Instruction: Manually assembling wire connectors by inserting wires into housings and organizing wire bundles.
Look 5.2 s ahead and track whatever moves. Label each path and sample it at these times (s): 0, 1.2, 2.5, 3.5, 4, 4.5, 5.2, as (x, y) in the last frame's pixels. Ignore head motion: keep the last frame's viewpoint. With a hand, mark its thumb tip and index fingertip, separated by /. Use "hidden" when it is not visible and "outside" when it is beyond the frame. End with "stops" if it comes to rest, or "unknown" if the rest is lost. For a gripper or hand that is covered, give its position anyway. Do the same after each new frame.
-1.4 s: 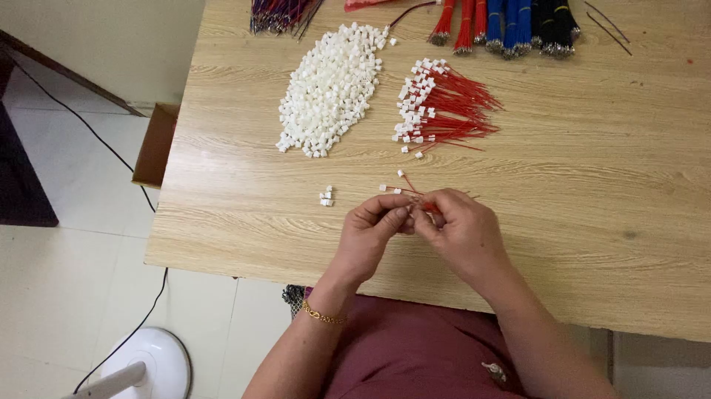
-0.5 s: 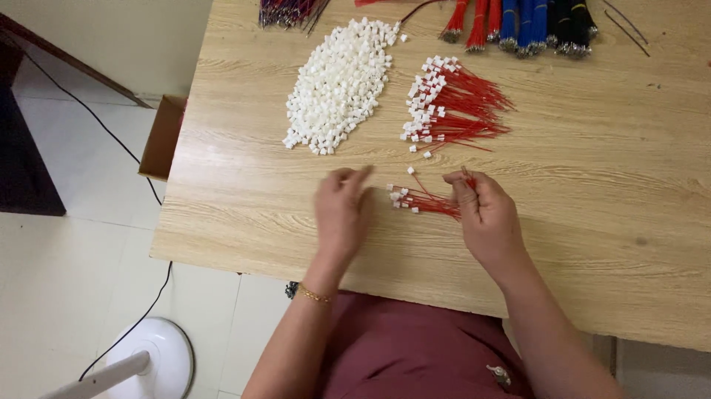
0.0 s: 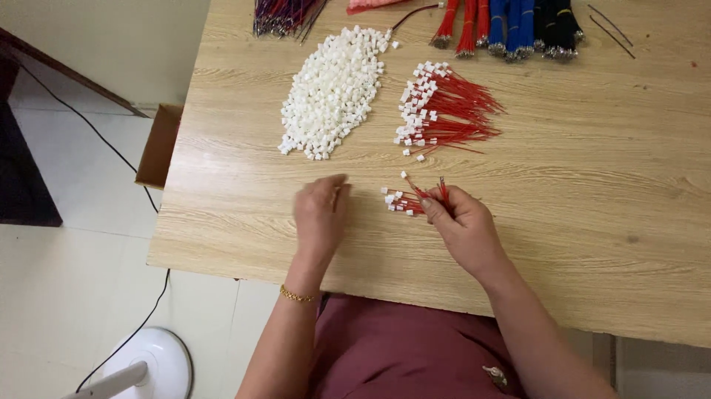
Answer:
bunch of bare red wires: (443, 193) (438, 202) (462, 183) (438, 202) (440, 200) (437, 203) (434, 206)
white connector housing: hidden (328, 195) hidden (403, 199) (404, 202) (406, 204) (407, 208)
left hand: (348, 186)/(349, 179) (397, 205)/(402, 193) (333, 197)/(325, 180) (406, 203)/(408, 196) (402, 205)/(405, 191) (405, 209)/(407, 194) (408, 211)/(408, 199)
right hand: (426, 201)/(425, 203) (422, 208)/(423, 205) (459, 184)/(448, 175) (423, 207)/(421, 202) (421, 206)/(421, 201) (422, 210)/(427, 208) (423, 211)/(428, 210)

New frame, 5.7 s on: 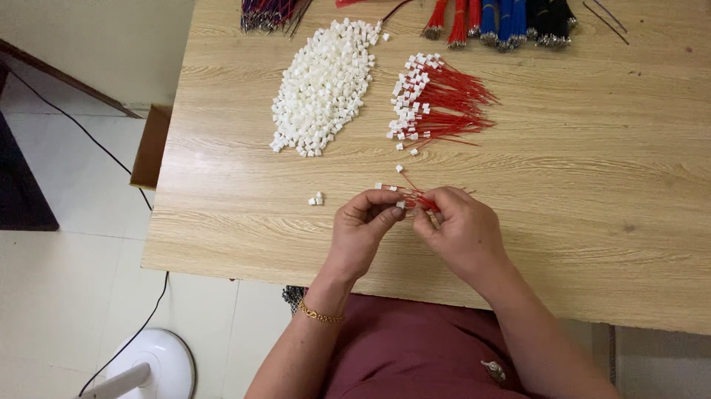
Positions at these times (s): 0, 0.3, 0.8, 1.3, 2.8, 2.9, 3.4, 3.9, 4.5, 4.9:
bunch of bare red wires: (425, 203) (422, 204) (454, 181) (432, 186) (434, 194) (434, 194) (434, 196) (432, 198) (428, 202) (456, 178)
white connector housing: (319, 195) (319, 195) (319, 195) hidden (393, 191) (392, 192) (398, 193) (399, 196) hidden hidden
left hand: (401, 208)/(400, 195) (405, 210)/(403, 198) (379, 198)/(386, 184) (319, 196)/(316, 192) (394, 195)/(398, 183) (392, 196)/(395, 184) (395, 198)/(396, 188) (398, 202)/(399, 191) (407, 203)/(409, 194) (367, 197)/(371, 178)
right hand: (416, 209)/(422, 206) (410, 208)/(415, 205) (446, 181)/(437, 180) (429, 186)/(426, 186) (416, 199)/(417, 198) (418, 200)/(419, 199) (420, 200)/(419, 199) (418, 201)/(422, 204) (415, 201)/(420, 204) (444, 179)/(434, 180)

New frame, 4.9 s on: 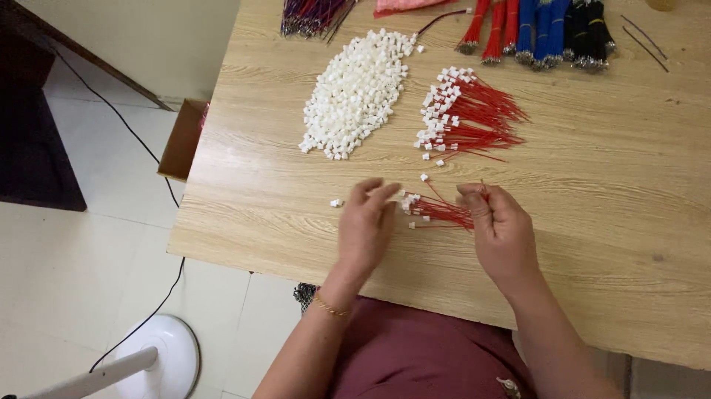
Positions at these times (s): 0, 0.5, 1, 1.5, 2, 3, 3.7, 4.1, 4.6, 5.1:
bunch of bare red wires: (483, 192) (444, 201) (443, 203) (441, 206) (448, 206) (454, 208) (444, 210) (447, 199) (450, 198) (437, 209)
white connector housing: (339, 202) (349, 195) hidden hidden hidden (423, 208) hidden hidden hidden hidden
left hand: (391, 203)/(397, 185) (342, 202)/(341, 197) (352, 199)/(351, 194) (412, 208)/(421, 201) (424, 209)/(428, 204) (416, 206)/(422, 197) (424, 211)/(428, 204) (341, 204)/(338, 186) (340, 206)/(343, 200) (425, 212)/(425, 206)
right hand: (472, 192)/(461, 192) (444, 205)/(438, 206) (438, 210)/(436, 205) (434, 212)/(433, 213) (435, 210)/(434, 212) (437, 214)/(440, 217) (432, 215)/(435, 217) (446, 204)/(442, 206) (452, 204)/(449, 202) (436, 217)/(433, 215)

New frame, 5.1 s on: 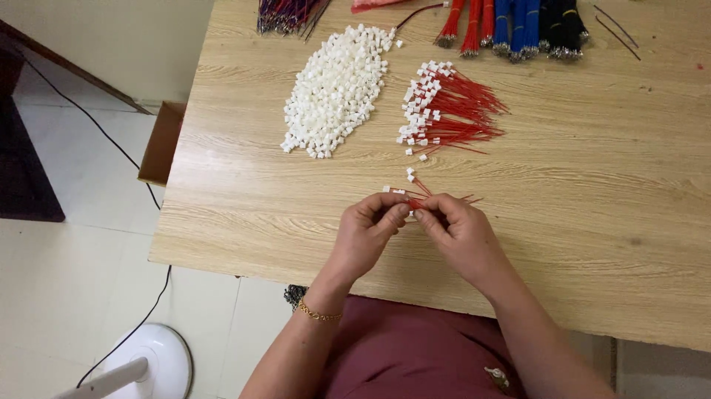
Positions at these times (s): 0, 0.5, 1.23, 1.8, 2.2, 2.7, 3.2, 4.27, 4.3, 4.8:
bunch of bare red wires: (419, 204) (419, 203) (433, 202) (437, 201) (432, 205) (424, 210) (461, 188) (442, 142) (441, 137) (442, 134)
small batch of red wires with white housings: (409, 197) (409, 197) (409, 197) (409, 197) (409, 197) (409, 197) (426, 205) (450, 118) stops
handful of white connector housings: (370, 62) (370, 62) (370, 62) (370, 62) (370, 62) (370, 62) (370, 62) (366, 12) (366, 10) (376, 20)
left hand: (408, 207)/(408, 201) (408, 205)/(409, 200) (399, 203)/(404, 202) (399, 210)/(402, 193) (398, 211)/(404, 199) (403, 210)/(409, 203) (396, 197)/(398, 187) (390, 39)/(389, 22) (394, 31)/(391, 12) (400, 30)/(393, 38)
right hand: (418, 212)/(416, 210) (418, 206)/(415, 206) (419, 212)/(419, 208) (422, 212)/(423, 209) (422, 210)/(426, 210) (415, 212)/(419, 211) (456, 184)/(452, 183) (429, 136)/(433, 120) (429, 135)/(433, 120) (437, 130)/(440, 117)

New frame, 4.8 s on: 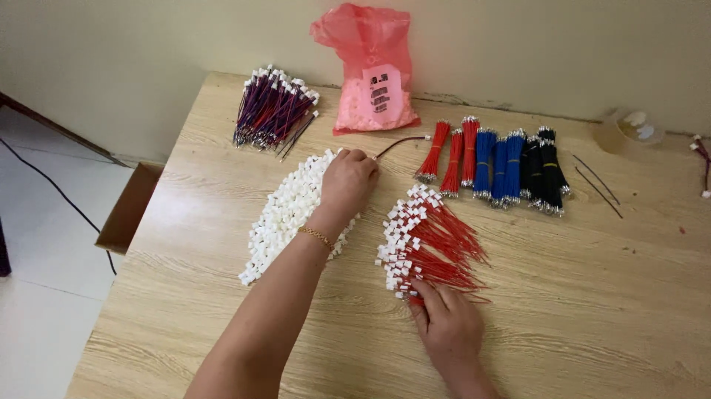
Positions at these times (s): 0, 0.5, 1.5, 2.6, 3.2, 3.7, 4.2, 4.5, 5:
bunch of bare red wires: (417, 301) (417, 300) (417, 301) (418, 386) outside outside outside outside (418, 329)
handful of white connector housings: (353, 164) (348, 248) (328, 268) (329, 314) (313, 361) stops
white connector housing: hidden hidden hidden hidden (359, 371) (363, 384) (369, 385) (375, 381) (393, 321)
left hand: (378, 170)/(372, 174) (354, 217)/(349, 225) (369, 271)/(371, 270) (356, 334)/(355, 330) (347, 370)/(361, 359) (351, 380)/(364, 374) (361, 384)/(367, 370) (366, 382)/(370, 369) (356, 320)/(354, 305)
right hand: (411, 296)/(415, 280) (412, 297)/(415, 283) (407, 300)/(418, 285) (402, 386)/(399, 380) outside outside outside outside (422, 341)/(418, 329)

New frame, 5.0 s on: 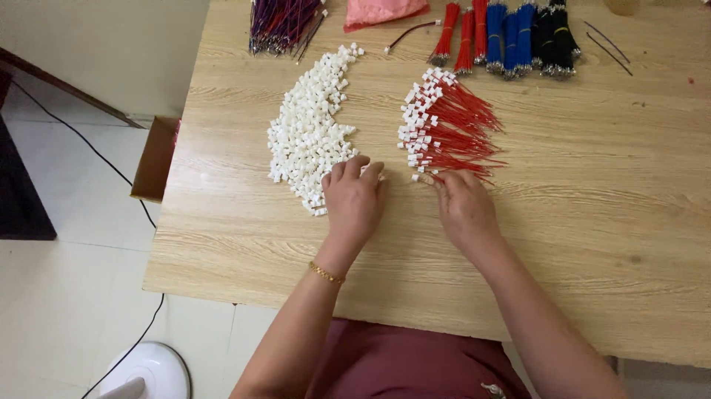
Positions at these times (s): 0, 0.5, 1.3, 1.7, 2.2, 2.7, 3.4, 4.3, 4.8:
bunch of bare red wires: (438, 180) (441, 188) (447, 214) (445, 214) (434, 214) (433, 217) (453, 167) (429, 215) (430, 218)
white connector housing: hidden hidden (409, 210) (409, 209) (411, 209) (413, 211) (415, 177) stops
left hand: (383, 181)/(379, 167) (376, 176)/(376, 175) (408, 214)/(409, 198) (404, 212)/(409, 197) (405, 212)/(410, 197) (409, 214)/(411, 202) (376, 177)/(373, 173) (399, 209)/(401, 196) (404, 211)/(408, 199)
right hand: (442, 189)/(438, 180) (438, 195)/(436, 196) (428, 220)/(429, 215) (431, 221)/(434, 220) (428, 216)/(431, 218) (420, 213)/(424, 215) (449, 173)/(452, 165) (431, 218)/(431, 215) (433, 220)/(433, 225)

